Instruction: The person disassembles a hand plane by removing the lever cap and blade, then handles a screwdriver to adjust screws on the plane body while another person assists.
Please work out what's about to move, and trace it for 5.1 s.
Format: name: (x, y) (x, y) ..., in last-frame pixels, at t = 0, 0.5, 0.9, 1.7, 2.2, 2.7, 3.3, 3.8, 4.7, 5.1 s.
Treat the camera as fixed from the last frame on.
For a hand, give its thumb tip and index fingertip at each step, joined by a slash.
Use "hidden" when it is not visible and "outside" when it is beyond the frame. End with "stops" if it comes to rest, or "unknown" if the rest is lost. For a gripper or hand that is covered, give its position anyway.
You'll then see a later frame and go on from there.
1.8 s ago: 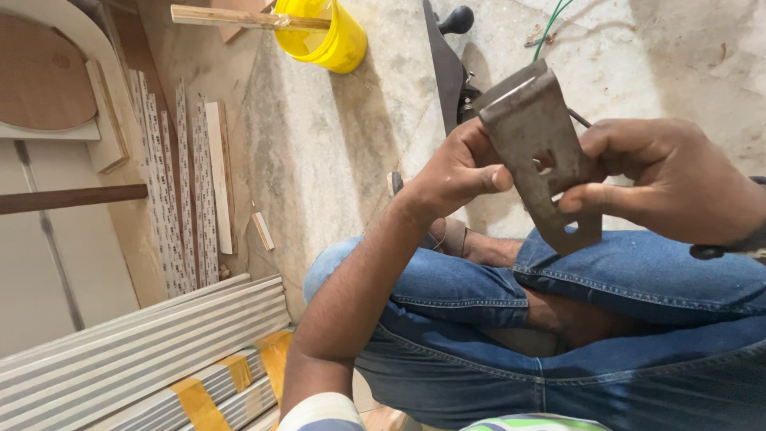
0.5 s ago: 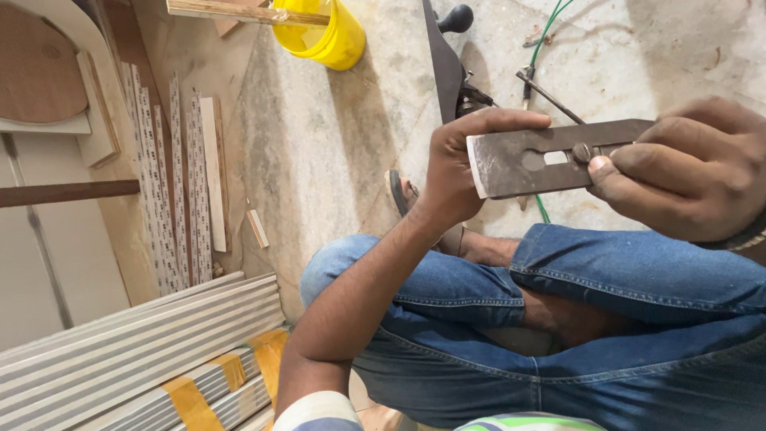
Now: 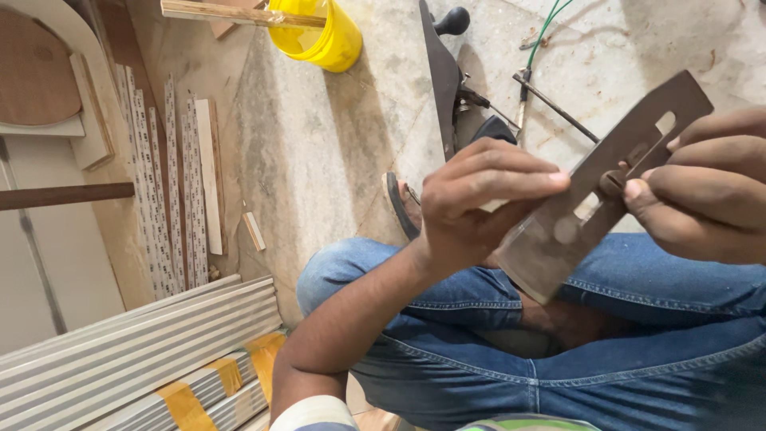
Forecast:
slotted steel plane blade with chip breaker: (602, 188) (596, 191) (585, 160) (573, 189) (575, 189) (546, 141) (534, 129) (551, 122) (536, 125) (513, 127)
left hand: (554, 205)/(557, 178) (562, 194)/(556, 155) (589, 219)/(553, 133) (571, 238)/(561, 145) (572, 241)/(563, 143) (557, 164)/(535, 131) (533, 120)/(526, 126) (514, 121)/(523, 139) (529, 143)/(516, 100) (497, 141)/(507, 90)
right hand: (634, 199)/(631, 204) (617, 204)/(624, 198) (603, 184)/(621, 177) (595, 212)/(588, 126) (599, 218)/(591, 134) (570, 185)/(550, 149) (566, 145)/(539, 147) (603, 131)/(545, 142) (561, 168)/(550, 142) (598, 133)/(586, 104)

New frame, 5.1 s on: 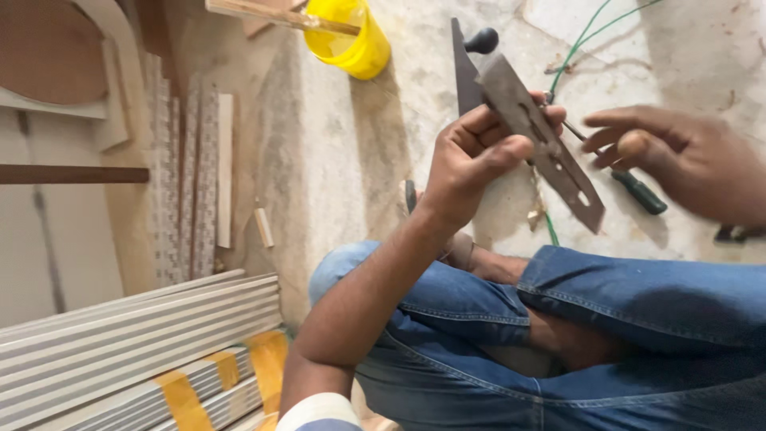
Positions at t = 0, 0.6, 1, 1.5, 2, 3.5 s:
slotted steel plane blade with chip breaker: (539, 141) (532, 155) (525, 124) (491, 113) (478, 107) (498, 127)
long green-handled screwdriver: (602, 158) (610, 144) (652, 128) (662, 116) (673, 104) hidden
left hand: (523, 153)/(533, 105) (513, 189)/(537, 112) (536, 160)/(521, 89) (497, 143)/(484, 78) (476, 145)/(473, 73) (492, 163)/(494, 94)
right hand: (617, 156)/(604, 128) (623, 171)/(638, 165) (676, 138)/(680, 145) unknown

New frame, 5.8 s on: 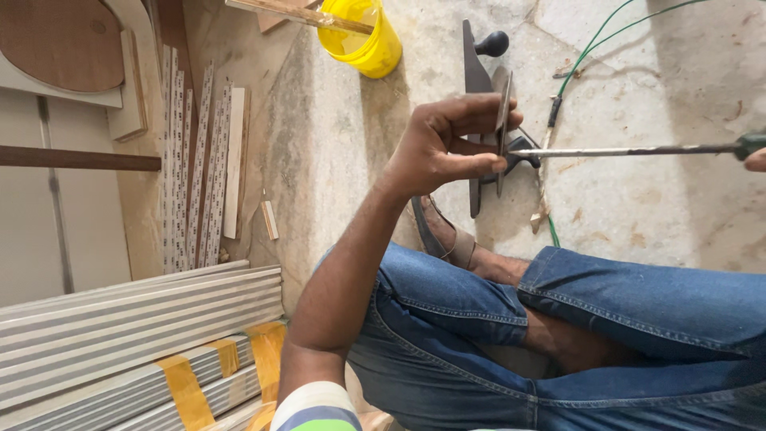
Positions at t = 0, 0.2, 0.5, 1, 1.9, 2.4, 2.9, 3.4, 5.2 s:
slotted steel plane blade with chip breaker: (503, 132) (484, 124) (469, 103) (465, 108) (465, 117) (465, 117) (465, 118) (464, 120) (478, 100)
long green-handled screwdriver: (676, 150) (652, 152) (642, 147) (625, 139) (625, 145) (621, 143) (622, 145) (620, 147) (669, 110)
left hand: (498, 163)/(506, 97) (486, 137)/(489, 84) (443, 90)/(476, 62) (433, 73)/(491, 69) (446, 84)/(494, 82) (445, 86)/(492, 87) (446, 86)/(492, 89) (447, 88)/(493, 90) (462, 97)/(464, 75)

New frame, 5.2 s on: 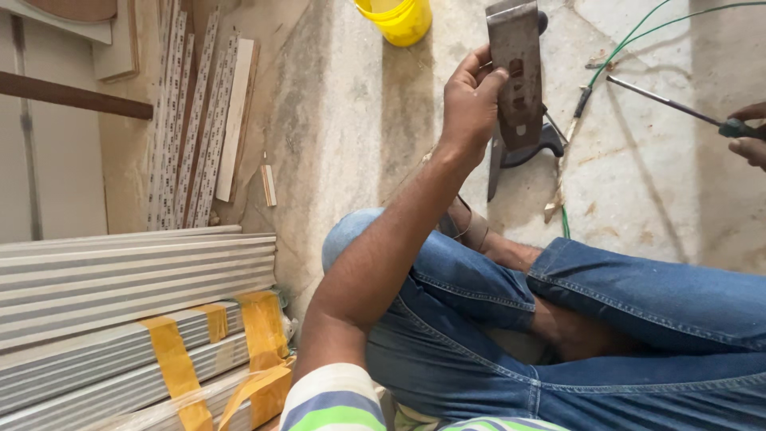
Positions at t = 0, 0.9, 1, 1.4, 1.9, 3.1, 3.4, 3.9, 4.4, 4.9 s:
slotted steel plane blade with chip breaker: (517, 77) (605, 131) (613, 128) (652, 119) (667, 111) (702, 134) (673, 149) (637, 152) (637, 162) (634, 174)
black hand plane body: (505, 132) (505, 132) (505, 132) (516, 85) (515, 86) (523, 100) (559, 108) (566, 115) (568, 120) (551, 148)
left hand: (501, 71)/(505, 47) (588, 122)/(599, 103) (595, 122)/(604, 102) (537, 72)/(485, 71) (514, 107)/(502, 95) (482, 126)/(522, 122) (542, 154)/(538, 102) (552, 163)/(541, 108) (556, 165)/(542, 113) (570, 161)/(553, 135)
right hand: (718, 142)/(725, 123) (601, 164)/(604, 144) (604, 166)/(619, 144) (650, 125)/(598, 131) (641, 151)/(608, 142) (747, 154)/(653, 146) (717, 164)/(641, 159) (675, 183)/(635, 149) (663, 187)/(624, 149) (646, 188)/(612, 146)

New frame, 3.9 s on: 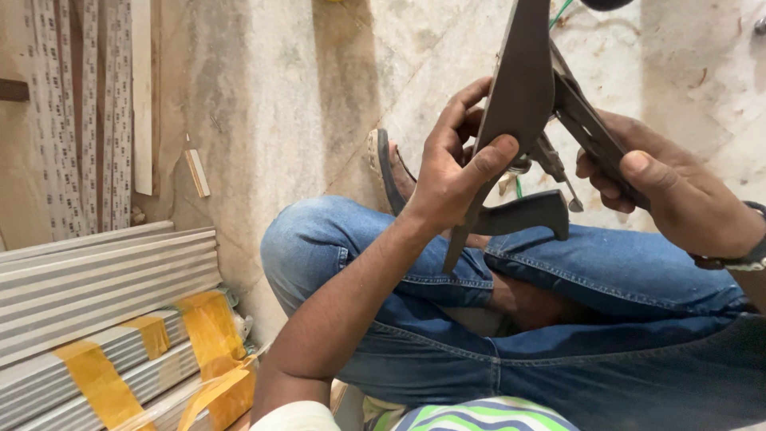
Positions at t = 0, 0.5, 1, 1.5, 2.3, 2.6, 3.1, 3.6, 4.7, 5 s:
slotted steel plane blade with chip breaker: (589, 126) (589, 136) (589, 151) (621, 145) (641, 174) (648, 183) (615, 181) (570, 199) (547, 216) (550, 217)
black hand plane body: (523, 93) (524, 99) (513, 132) (479, 172) (490, 197) (475, 197) (490, 192) (518, 175) (494, 154) (492, 153)
left hand: (507, 146)/(491, 81) (512, 149)/(491, 86) (526, 144)/(504, 110) (508, 161)/(523, 147) (532, 165)/(541, 173) (513, 169)/(531, 171) (509, 169)/(536, 163) (527, 196)/(542, 149) (492, 201)/(515, 164) (492, 203)/(513, 159)
right hand: (629, 160)/(584, 122) (617, 164)/(574, 121) (602, 167)/(563, 121) (596, 182)/(597, 173) (612, 199)/(626, 207) (613, 203)/(628, 216) (589, 193)/(589, 182) (559, 237)/(551, 167) (546, 245)/(549, 175) (548, 240)/(565, 159)

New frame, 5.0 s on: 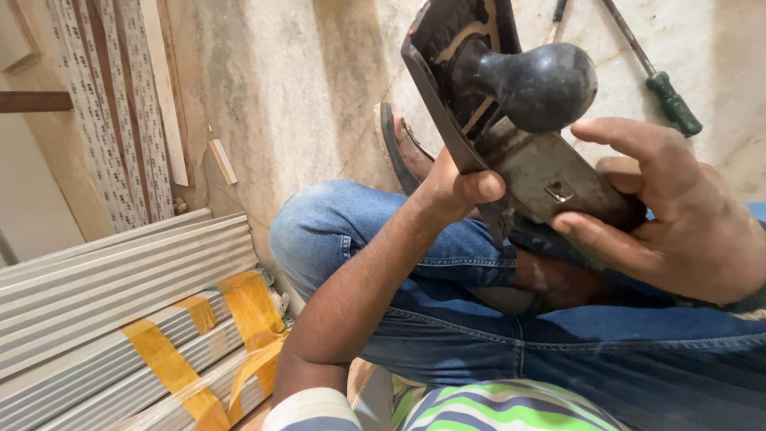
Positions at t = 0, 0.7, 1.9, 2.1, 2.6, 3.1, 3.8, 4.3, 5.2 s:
slotted steel plane blade with chip breaker: (565, 198) (572, 206) (582, 215) (597, 232) (575, 226) (566, 228) (566, 226) (573, 218) (579, 215)
black hand plane body: (491, 129) (501, 137) (506, 145) (512, 153) (512, 156) (517, 160) (533, 165) (513, 154) (503, 147)
left hand: (495, 185)/(530, 126) (505, 204)/(524, 114) (519, 220)/(530, 125) (521, 227)/(532, 135) (522, 232)/(538, 143) (520, 239)/(529, 135) (535, 238)/(542, 126) (527, 225)/(533, 127) (525, 221)/(537, 135)
right hand: (565, 223)/(581, 128) (575, 234)/(586, 143) (589, 226)/(578, 170) (592, 231)/(584, 180) (571, 235)/(558, 186) (576, 204)/(587, 225) (598, 204)/(603, 216) (600, 199)/(597, 208) (592, 187)/(593, 204)

